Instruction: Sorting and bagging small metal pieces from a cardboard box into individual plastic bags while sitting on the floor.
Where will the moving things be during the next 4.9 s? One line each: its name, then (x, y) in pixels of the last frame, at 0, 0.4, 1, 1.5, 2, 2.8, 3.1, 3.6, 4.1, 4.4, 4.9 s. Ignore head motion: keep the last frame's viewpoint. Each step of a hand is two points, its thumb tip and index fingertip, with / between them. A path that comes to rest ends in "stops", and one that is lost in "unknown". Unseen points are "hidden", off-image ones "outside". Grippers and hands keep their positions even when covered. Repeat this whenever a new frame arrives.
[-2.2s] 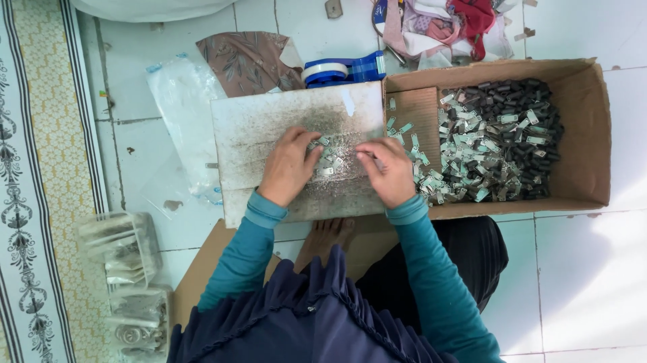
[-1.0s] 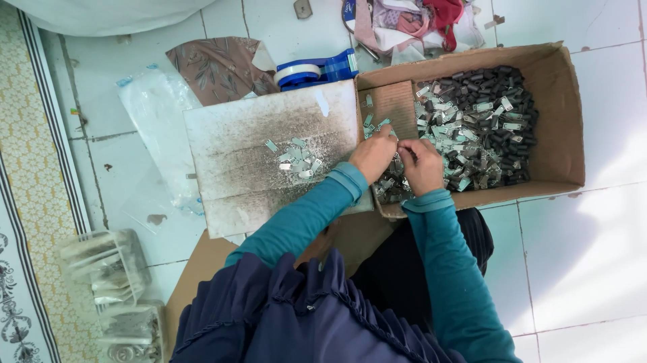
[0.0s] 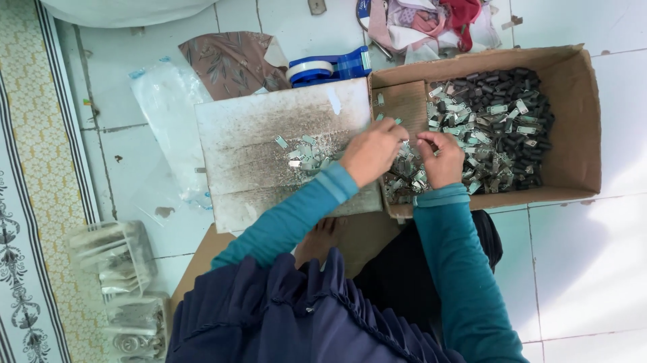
small silver metal piece: hidden hidden (407, 152) (413, 150) (405, 144) (326, 154) hidden hidden hidden hidden hidden
left hand: (397, 144)/(404, 139) (394, 148)/(395, 150) (398, 141)/(398, 144) (411, 142)/(407, 141) (401, 143)/(397, 144) (316, 154)/(314, 155) (296, 153)/(294, 148) (297, 156)/(299, 151) (409, 157)/(412, 158) (403, 166)/(403, 165) (412, 156)/(407, 153)
right hand: (419, 142)/(420, 135) (405, 162)/(408, 152) (406, 155)/(410, 153) (420, 148)/(420, 144) (415, 152)/(414, 142) (340, 155)/(331, 149) (346, 152)/(336, 144) (314, 159)/(300, 141) (415, 165)/(419, 158) (411, 174)/(413, 167) (415, 158)/(415, 153)

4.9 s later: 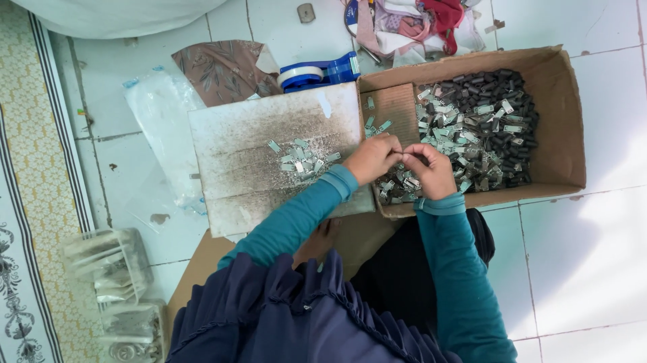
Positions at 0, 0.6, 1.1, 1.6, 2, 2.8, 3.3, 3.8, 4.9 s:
small clear plastic bag: hidden hidden hidden hidden hidden hidden hidden (127, 146) (149, 150)
small silver metal piece: (402, 153) (328, 158) (332, 161) hidden hidden hidden hidden hidden hidden
left hand: (401, 157)/(395, 154) (325, 153)/(328, 146) (387, 163)/(387, 163) (387, 155)/(389, 159) (391, 155)/(396, 155) (262, 161)/(261, 142) (270, 169)/(271, 150) (157, 149)/(158, 132) (103, 185)/(113, 141)
right hand: (403, 158)/(404, 154) (374, 151)/(374, 146) (397, 179)/(399, 174) (399, 180)/(395, 171) (407, 166)/(397, 158) (327, 169)/(320, 153) (299, 167)/(291, 153) (231, 153)/(222, 144) (176, 103)/(169, 62)

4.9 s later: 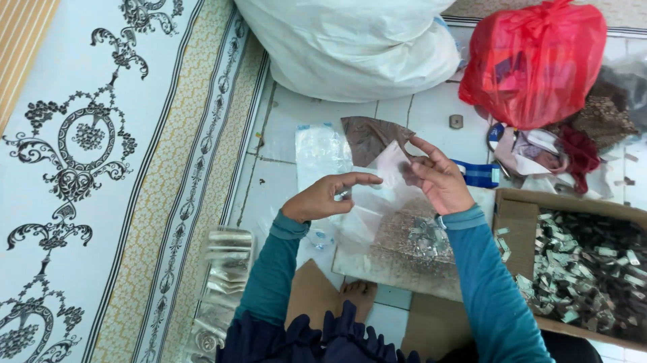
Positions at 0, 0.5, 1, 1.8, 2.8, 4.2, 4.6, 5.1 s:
small clear plastic bag: (382, 190) (416, 212) (442, 223) (444, 215) (440, 226) (442, 230) (442, 231) (448, 232)
left hand: (350, 202)/(377, 177) (418, 188)/(417, 172) (430, 210)/(442, 190) (429, 205)/(441, 198) (429, 224)/(443, 208) (430, 229)/(444, 215) stops
right hand: (414, 166)/(414, 139) (438, 203)/(452, 166) (454, 208)/(470, 182) (423, 231)/(426, 224) (426, 229)/(430, 226) (447, 255)/(449, 249) (454, 255)/(458, 242) (466, 226)/(474, 213)

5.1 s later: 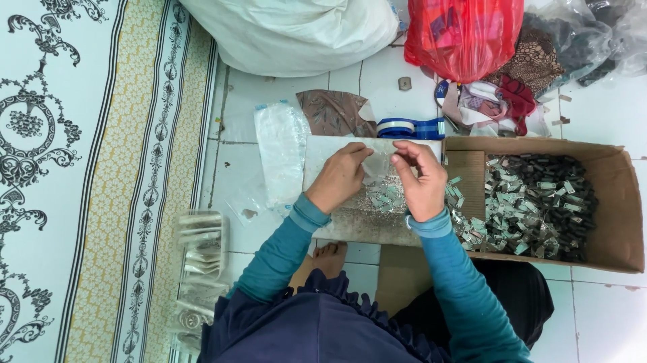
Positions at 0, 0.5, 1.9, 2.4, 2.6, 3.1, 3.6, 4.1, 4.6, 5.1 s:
small clear plastic bag: (376, 163) (362, 156) (366, 160) (375, 178) (368, 172) (365, 160) (381, 170) (366, 158) (378, 176) (390, 178)
small silver metal piece: hidden hidden hidden hidden hidden (376, 196) (404, 167) hidden hidden hidden
small silver metal piece: hidden hidden hidden hidden hidden hidden hidden hidden (393, 194) (392, 164)
left hand: (358, 163)/(371, 149) (341, 156)/(358, 138) (341, 168)/(360, 143) (360, 176)/(368, 160) (352, 169)/(363, 149) (346, 165)/(360, 142) (360, 173)/(375, 151) (340, 170)/(357, 140) (363, 174)/(374, 154) (374, 177)/(386, 156)
right hand: (392, 156)/(395, 141) (391, 194)/(388, 183) (377, 190)/(376, 183) (394, 171)/(390, 165) (388, 165)/(382, 157) (373, 203)/(376, 195) (409, 168)/(413, 161) (394, 177)/(394, 171) (392, 195)/(396, 189) (393, 170)/(400, 164)

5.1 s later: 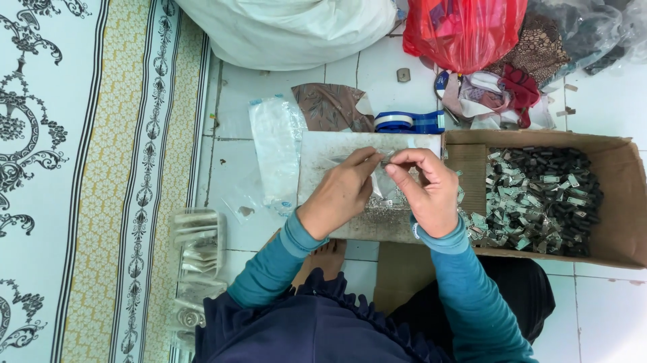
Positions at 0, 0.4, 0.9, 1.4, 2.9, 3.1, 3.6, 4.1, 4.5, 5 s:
small clear plastic bag: (383, 175) (360, 147) (372, 167) (365, 153) (365, 164) (367, 157) (369, 164) (366, 151) (364, 158) (370, 153)
small silver metal piece: hidden hidden (371, 192) (406, 165) hidden hidden hidden hidden hidden hidden
left hand: (366, 175)/(379, 153) (333, 163)/(348, 128) (355, 167)/(367, 149) (343, 164)/(359, 135) (348, 168)/(361, 143) (348, 167)/(360, 138) (350, 170)/(364, 142) (345, 160)/(357, 133) (350, 161)/(361, 135) (351, 163)/(363, 135)
right hand: (386, 167)/(392, 161) (390, 167)/(387, 161) (368, 194)/(373, 186) (405, 172)/(407, 166) (377, 179)/(384, 167) (377, 173)/(385, 163) (396, 160)/(395, 145) (410, 143)/(405, 133) (380, 191)/(388, 177) (381, 198)/(392, 184)

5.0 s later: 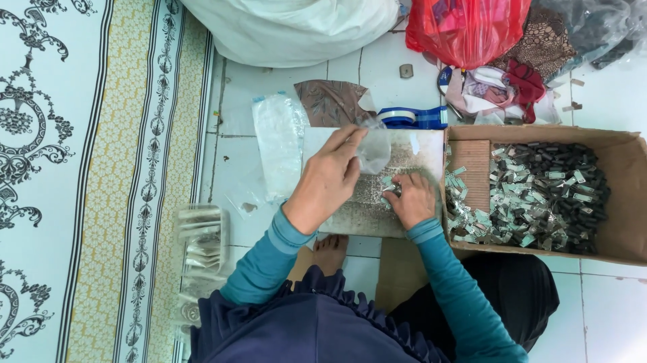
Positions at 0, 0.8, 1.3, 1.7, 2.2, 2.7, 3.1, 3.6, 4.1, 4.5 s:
small clear plastic bag: (372, 148) (375, 154) (377, 165) (382, 166) (395, 156) (389, 161) (379, 145) (385, 148) (376, 147) (382, 140)
left hand: (353, 158)/(365, 130) (356, 160)/(367, 133) (361, 169)/(374, 143) (367, 166)/(380, 141) (376, 152)/(390, 132) (372, 157)/(389, 136) (358, 146)/(376, 118) (366, 153)/(381, 124) (356, 149)/(367, 119) (361, 150)/(374, 114)
right hand: (384, 196)/(396, 182) (391, 189)/(397, 176) (391, 190)/(397, 181) (392, 190)/(398, 179) (406, 146)/(414, 131) (389, 176)/(392, 172) (400, 163)/(402, 159) (421, 138)/(422, 128) (401, 183)/(399, 174) (402, 183)/(398, 167)

